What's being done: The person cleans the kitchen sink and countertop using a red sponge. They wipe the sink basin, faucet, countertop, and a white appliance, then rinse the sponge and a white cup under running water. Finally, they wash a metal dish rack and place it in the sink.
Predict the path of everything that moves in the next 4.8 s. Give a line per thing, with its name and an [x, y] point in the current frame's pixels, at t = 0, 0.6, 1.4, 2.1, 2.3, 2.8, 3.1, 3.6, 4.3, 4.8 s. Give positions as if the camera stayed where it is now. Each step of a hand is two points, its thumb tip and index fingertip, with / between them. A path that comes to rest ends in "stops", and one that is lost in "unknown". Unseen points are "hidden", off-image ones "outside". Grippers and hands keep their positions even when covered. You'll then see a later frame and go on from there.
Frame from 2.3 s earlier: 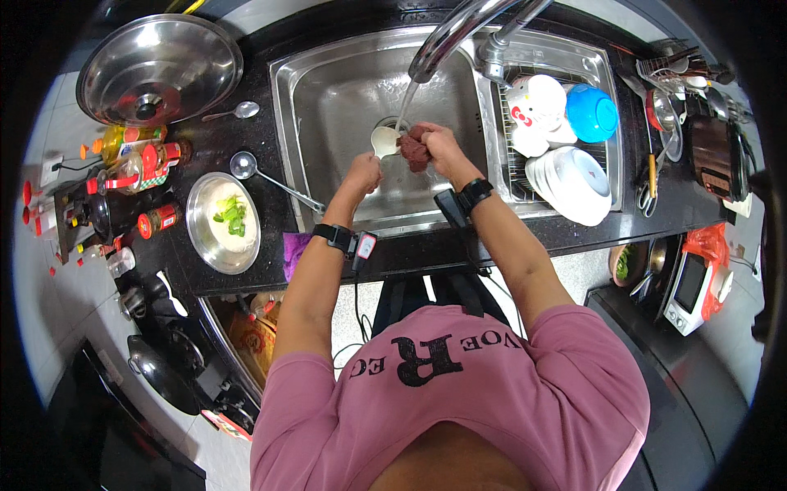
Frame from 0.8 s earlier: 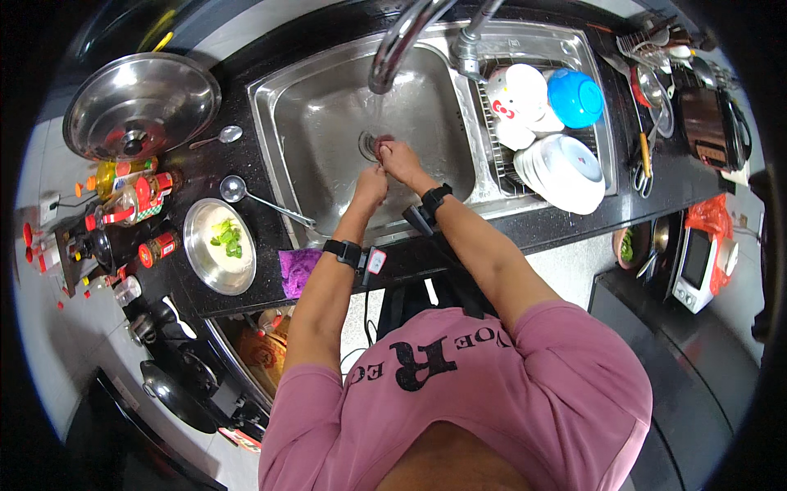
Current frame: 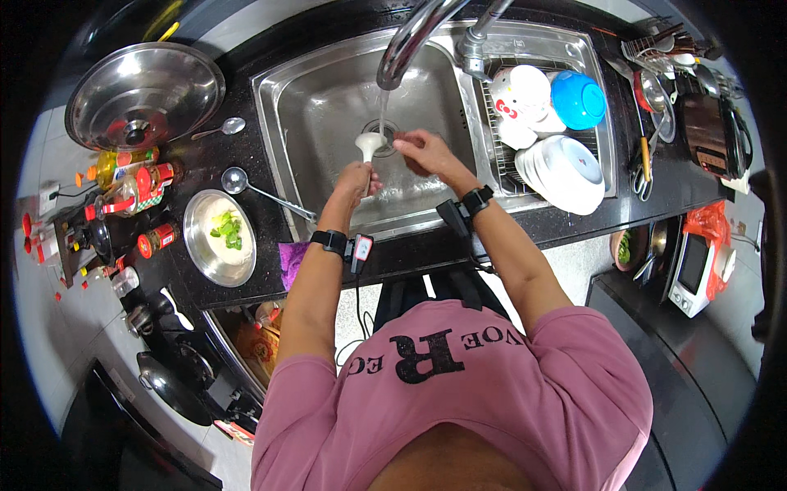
white plastic ladle: [368, 147] [384, 165] [382, 146] [388, 128] [406, 126] [427, 131] [426, 142] [656, 146] [697, 59] hidden
reddish-brown cleaning cloth: [411, 144] [393, 156] [419, 175] stops
left hand: [369, 159]/[376, 168] [384, 175]/[380, 173] [377, 166]/[383, 172] [389, 131]/[381, 117] [402, 125]/[398, 128] [389, 160]/[388, 157] [354, 187]/[350, 173] [351, 209]/[343, 189] [404, 213]/[385, 198] [446, 219]/[427, 200]
right hand: [396, 145]/[399, 153] [380, 133]/[381, 144] [416, 136]/[420, 141] [387, 123]/[394, 122] [402, 130]/[402, 113] [448, 113]/[446, 102] [459, 138]/[459, 129] [669, 163]/[662, 169] [706, 66]/[704, 63] unknown

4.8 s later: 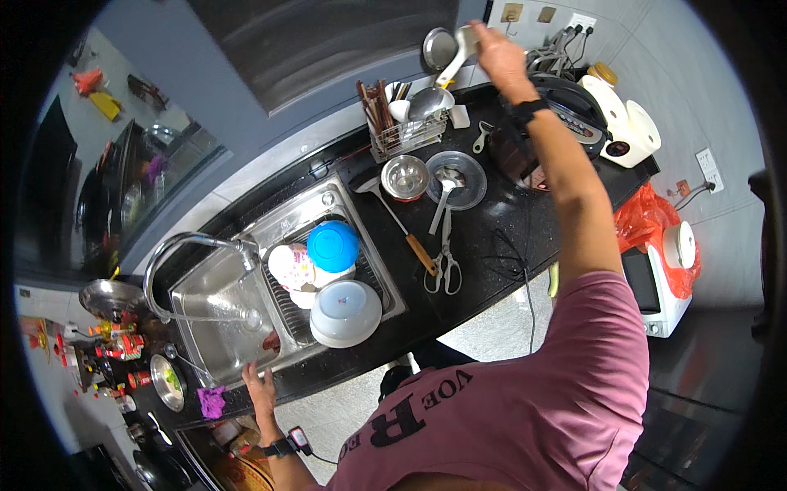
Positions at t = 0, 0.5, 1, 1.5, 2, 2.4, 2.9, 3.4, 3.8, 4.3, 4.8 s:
white plastic ladle: [460, 53] [332, 342] [220, 339] [239, 320] [242, 320] [242, 322] [244, 315] [240, 327] [241, 328] [242, 327] [250, 329]
left hand: [267, 370]/[253, 360] [309, 353]/[333, 348] [221, 352]/[226, 354] [237, 336]/[238, 339] [238, 335]/[238, 341] [238, 338]/[239, 343] [242, 338]/[245, 335] [241, 345]/[243, 342] [241, 346]/[242, 341] [246, 339]/[251, 344] [239, 343]/[242, 345]
right hand: [482, 41]/[472, 23] [334, 307]/[325, 297] [224, 320]/[222, 319] [241, 308]/[243, 303] [244, 307]/[246, 306] [247, 312]/[249, 307] [250, 306]/[251, 300] [176, 345]/[184, 354] [152, 393]/[153, 401] [250, 315]/[260, 300] [253, 313]/[265, 308]

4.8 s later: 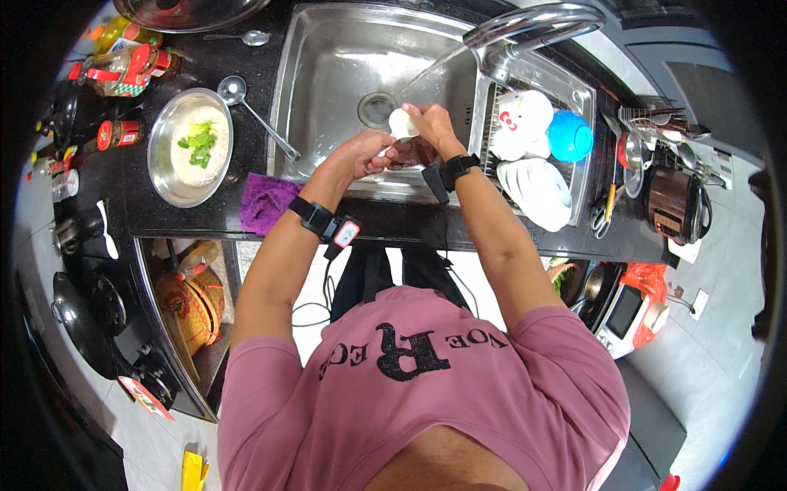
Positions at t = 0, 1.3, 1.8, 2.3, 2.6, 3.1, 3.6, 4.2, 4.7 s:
white plastic ladle: [400, 126] [384, 115] [384, 115] [386, 108] [392, 100] [573, 116] [694, 179] [684, 138] [681, 152]
left hand: [396, 138]/[398, 144] [384, 129]/[385, 134] [383, 129]/[386, 133] [377, 119]/[381, 132] [393, 99]/[392, 118] [342, 135]/[335, 116] [346, 156]/[328, 146] [384, 208]/[364, 195] [403, 181]/[382, 165]
right hand: [406, 109]/[414, 114] [386, 114]/[381, 111] [384, 120]/[376, 113] [394, 109]/[397, 113] [400, 116]/[407, 105] [571, 136]/[579, 124] [700, 182]/[699, 184] [688, 140]/[691, 134] [676, 173]/[678, 163]

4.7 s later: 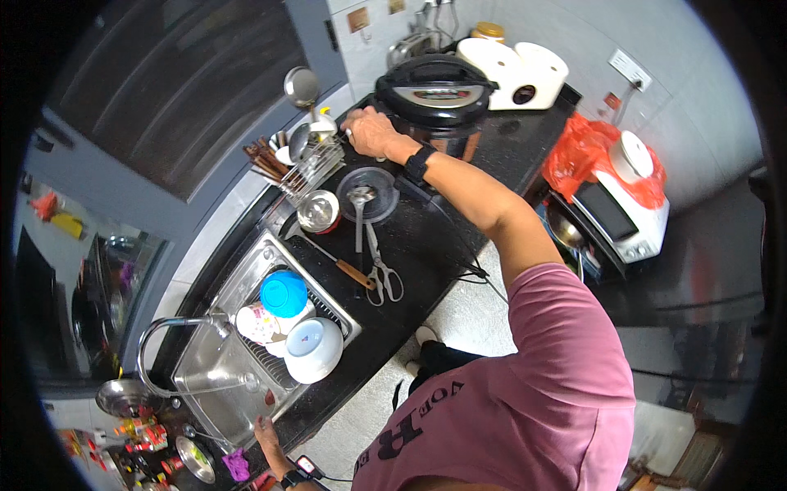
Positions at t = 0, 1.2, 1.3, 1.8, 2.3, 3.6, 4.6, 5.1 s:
reddish-brown cleaning cloth: [269, 398] [269, 398] [269, 398] [241, 375] [249, 399] [255, 397] [374, 372] [521, 284]
left hand: [267, 418]/[259, 415] [247, 461]/[248, 455] [244, 453]/[244, 446] [243, 412]/[246, 406] [233, 384]/[249, 382] [239, 376]/[244, 371] [359, 373]/[355, 355] [493, 310]/[507, 290]
right hand: [354, 137]/[346, 127] [213, 388]/[212, 385] [236, 380]/[239, 378] [247, 373]/[244, 367] [239, 381]/[236, 379] [249, 393]/[253, 390] [382, 356]/[379, 350] [550, 249]/[530, 241]

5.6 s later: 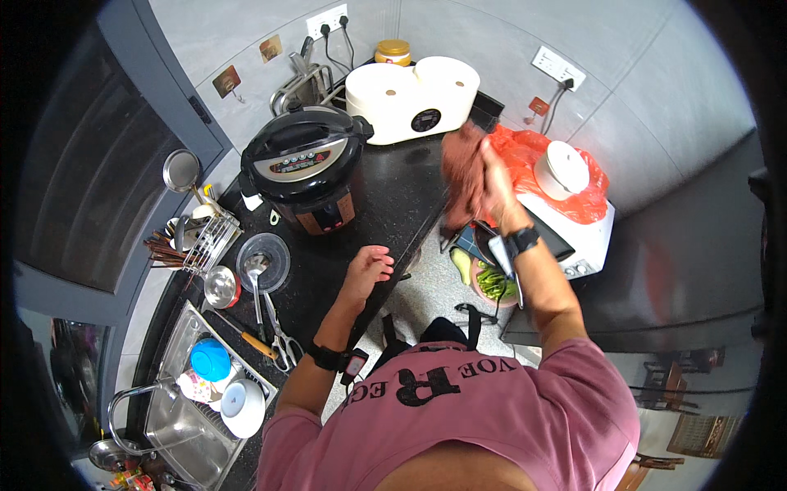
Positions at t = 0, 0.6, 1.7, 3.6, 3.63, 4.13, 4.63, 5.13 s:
reddish-brown cleaning cloth: [462, 176] [362, 93] [365, 79] [419, 68] [421, 68] [415, 75] [426, 90] [386, 48]
left hand: [384, 262]/[387, 252] [398, 152]/[385, 143] [369, 101]/[344, 108] [399, 105]/[374, 94] [399, 105]/[374, 94] [400, 104]/[374, 94] [394, 99]/[365, 91] [348, 114]/[341, 119]
right hand: [487, 138]/[463, 132] [371, 111]/[356, 105] [376, 87]/[369, 76] [416, 83]/[412, 79] [416, 85]/[413, 79] [432, 101]/[427, 100] [431, 109]/[423, 104] [383, 45]/[379, 47]

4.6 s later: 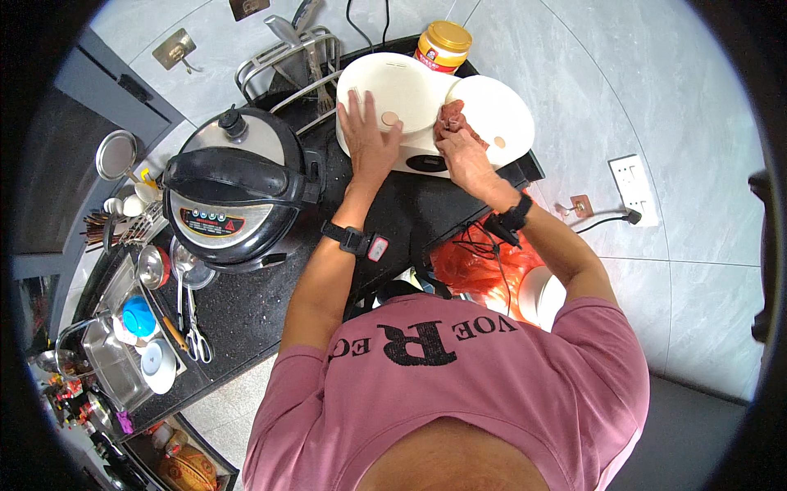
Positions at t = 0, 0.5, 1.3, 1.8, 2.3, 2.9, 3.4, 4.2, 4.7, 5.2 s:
reddish-brown cleaning cloth: [454, 123] [423, 45] [342, 96] [413, 133] [429, 100] [417, 117] [521, 92] [489, 95] [449, 123] [491, 118]
white twin-pot electric cooker: [433, 117] [431, 118] [430, 126] [465, 156] [466, 161] [466, 160] [465, 164] [429, 176] [391, 220] [372, 227]
left hand: [399, 121]/[366, 95] [328, 121]/[328, 113] [326, 111]/[336, 108] [404, 128]/[391, 112] [425, 172]/[368, 144] [424, 173]/[364, 145] [382, 183]/[379, 181] [334, 215]/[353, 200] [291, 281]/[308, 266] [261, 290]/[275, 278]
right hand: [446, 152]/[439, 140] [419, 40]/[414, 40] [377, 72]/[382, 59] [414, 129]/[398, 108] [457, 98]/[455, 95] [461, 99]/[450, 107] [536, 93]/[527, 90] [505, 95]/[495, 91] [472, 121]/[457, 115] [502, 131]/[500, 134]

